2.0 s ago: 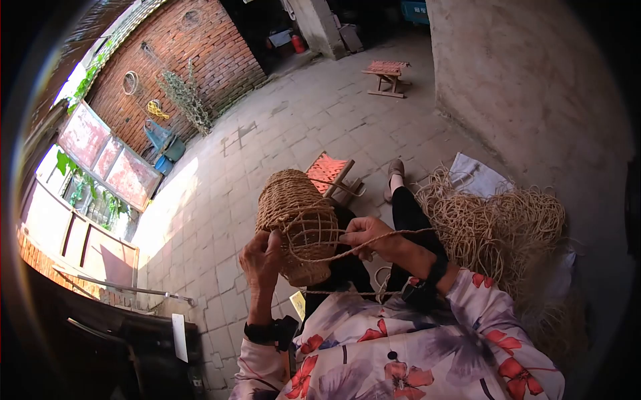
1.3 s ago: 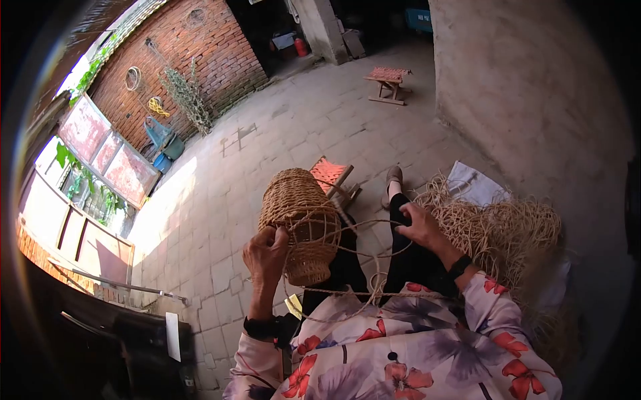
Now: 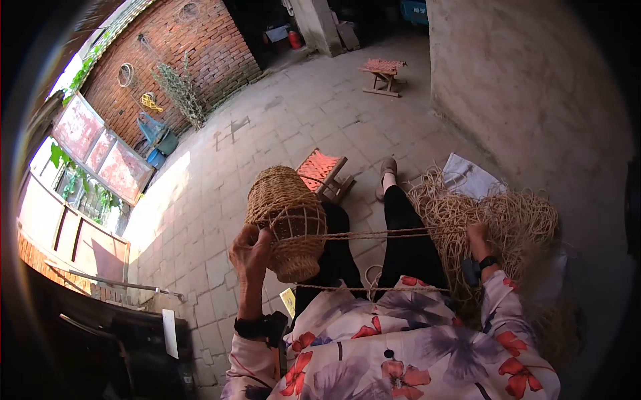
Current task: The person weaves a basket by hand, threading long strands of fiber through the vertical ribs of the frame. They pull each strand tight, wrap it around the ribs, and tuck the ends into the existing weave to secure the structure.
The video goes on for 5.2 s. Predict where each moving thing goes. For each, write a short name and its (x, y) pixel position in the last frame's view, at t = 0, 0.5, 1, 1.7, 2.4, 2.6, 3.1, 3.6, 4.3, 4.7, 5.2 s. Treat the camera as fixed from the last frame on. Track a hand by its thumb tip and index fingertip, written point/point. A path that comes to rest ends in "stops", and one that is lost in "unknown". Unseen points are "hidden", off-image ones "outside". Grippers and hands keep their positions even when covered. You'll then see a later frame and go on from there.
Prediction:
woven wicker basket: (286, 223) (283, 225) (285, 220) (299, 217) (294, 211) (291, 219) (291, 220) (296, 224) (289, 231) stops
long fiber weaving strand: (391, 233) (386, 237) (399, 254) (365, 202) (358, 212) (354, 244) (362, 269) (363, 261) (384, 221) (387, 240) (363, 218)
left hand: (262, 232)/(260, 240) (256, 233)/(258, 241) (250, 235)/(257, 244) (277, 242)/(277, 250) (296, 236)/(299, 232) (279, 237)/(279, 233) (284, 245)/(284, 241) (275, 243)/(274, 246) (260, 246)/(258, 246) (270, 243)/(272, 246) (274, 250)/(280, 255)
right hand: (469, 225)/(470, 231) (472, 228)/(470, 233) (435, 215)/(434, 214) (336, 226)/(340, 220) (336, 225)/(339, 216) (347, 223)/(348, 217) (327, 231)/(331, 228) (323, 226)/(329, 220) (457, 212)/(458, 212) (466, 219)/(471, 221) (336, 230)/(336, 236)

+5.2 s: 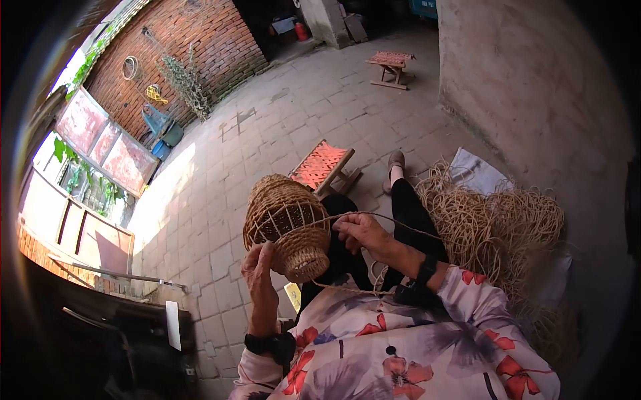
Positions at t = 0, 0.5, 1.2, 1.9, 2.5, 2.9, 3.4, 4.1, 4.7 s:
woven wicker basket: (287, 227) (296, 214) (289, 224) (287, 221) (292, 223) stops
long fiber weaving strand: (366, 213) (354, 203) (360, 215) (355, 200) (343, 220) (359, 214) (348, 220) (352, 226) (402, 237)
left hand: (269, 246)/(275, 252) (263, 244)/(257, 241) (306, 245)/(301, 243) (320, 242)/(308, 245) (313, 242)/(303, 244) (315, 242)/(305, 245) (322, 244)/(312, 248) (289, 240)/(283, 250) (287, 240)/(282, 248)
right hand: (337, 226)/(336, 232) (325, 219)/(332, 225) (343, 227)/(334, 230) (327, 227)/(324, 224) (352, 225)/(352, 217) (370, 215)/(370, 218) (338, 230)/(347, 227) (358, 230)/(366, 232) (486, 211)/(488, 219)

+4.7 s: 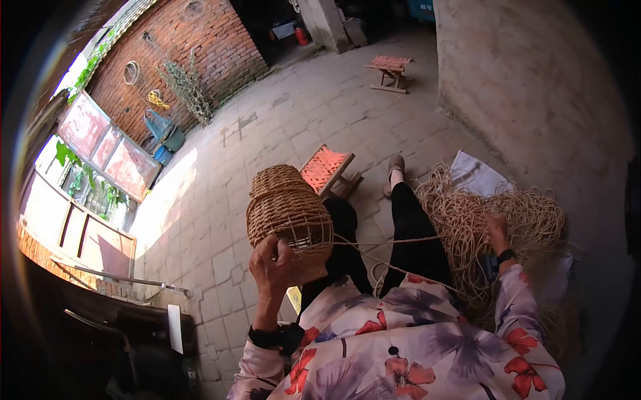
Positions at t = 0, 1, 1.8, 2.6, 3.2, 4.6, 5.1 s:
woven wicker basket: (289, 222) (308, 217) (310, 217) (284, 230) (309, 211) (310, 200) (302, 208)
long fiber weaving strand: (401, 241) (374, 198) (381, 199) (394, 233) (387, 177) (351, 219) (381, 225)
left hand: (282, 243)/(277, 251) (273, 235)/(283, 249) (288, 245)/(297, 257) (249, 249)/(260, 235) (272, 232)/(285, 216) (306, 225)/(307, 224) (285, 226)/(286, 227)
right hand: (486, 214)/(488, 221) (380, 200)/(359, 206) (347, 223)/(353, 220) (469, 221)/(473, 218) (376, 199)/(379, 204) (347, 221)/(355, 223) (388, 200)/(384, 201)

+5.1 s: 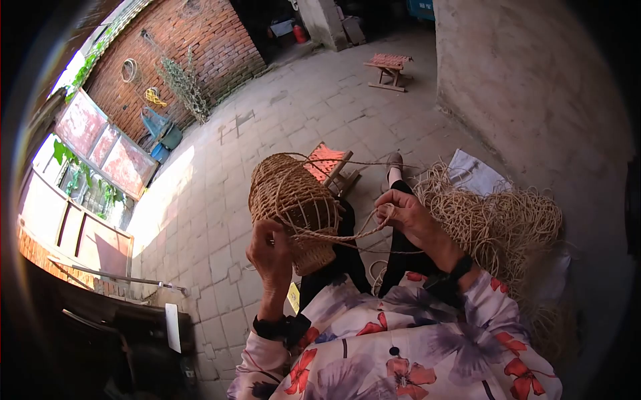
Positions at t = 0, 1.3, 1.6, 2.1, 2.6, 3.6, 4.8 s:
long fiber weaving strand: (376, 228) (360, 223) (353, 235) (358, 220) (396, 221) (355, 234) (407, 221)
left hand: (276, 229)/(277, 230) (283, 235)/(281, 237) (274, 231)/(272, 235) (279, 231)/(278, 232) (276, 233)/(276, 234) (282, 233)/(281, 236) (268, 249)/(267, 250)
right hand: (383, 203)/(379, 204) (372, 225)/(374, 202) (347, 240)/(355, 233) (361, 218)/(368, 201) (457, 215)/(462, 218) (352, 232)/(355, 225) (404, 207)/(404, 211)

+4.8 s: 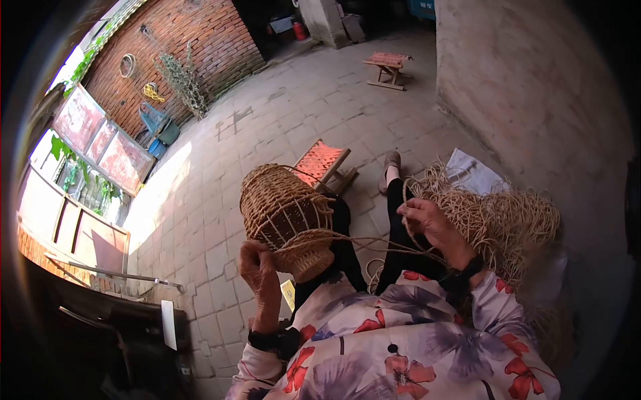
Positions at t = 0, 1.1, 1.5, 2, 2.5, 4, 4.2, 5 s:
woven wicker basket: (286, 220) (294, 214) stops
long fiber weaving strand: (406, 222) (352, 189) (358, 197) (352, 213) (350, 196) (383, 205) (393, 214) (391, 215)
left hand: (264, 249)/(264, 251) (282, 251)/(282, 254) (273, 248)/(274, 251) (263, 250)/(263, 254) (264, 250)/(265, 253) (275, 229)/(273, 227) stops
right hand: (403, 208)/(403, 213) (339, 227)/(348, 228) (335, 231)/(337, 231) (336, 226)/(337, 228) (327, 229)/(324, 231) (444, 196)/(442, 202) (476, 208)/(478, 212) (472, 199)/(474, 202)

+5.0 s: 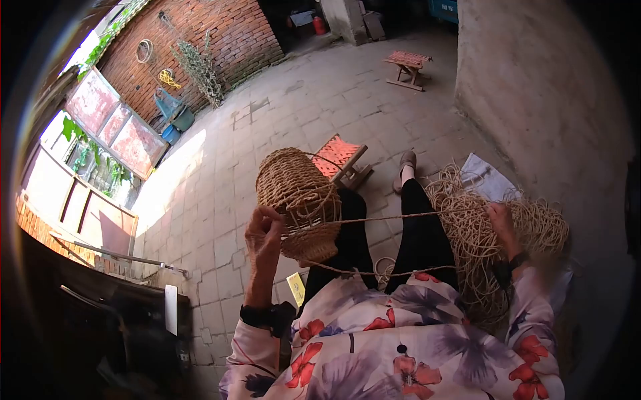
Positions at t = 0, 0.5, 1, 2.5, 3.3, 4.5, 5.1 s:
woven wicker basket: (298, 205) (308, 204) (308, 203) (303, 206) (310, 198) stops
long fiber weaving strand: (401, 216) (405, 217) (373, 192) (374, 223) (364, 235) (373, 240) (395, 249)
left hand: (280, 220)/(277, 219) (280, 216)/(273, 221) (281, 227)/(277, 229) (268, 230)/(262, 230) (267, 215)/(261, 215) (296, 214)/(298, 218) unknown
right hand: (485, 206)/(487, 209) (395, 238)/(388, 250) (377, 193)/(373, 194) (345, 213)/(344, 214) (339, 211)/(348, 215) (363, 210)/(369, 210) (356, 218)/(363, 218)

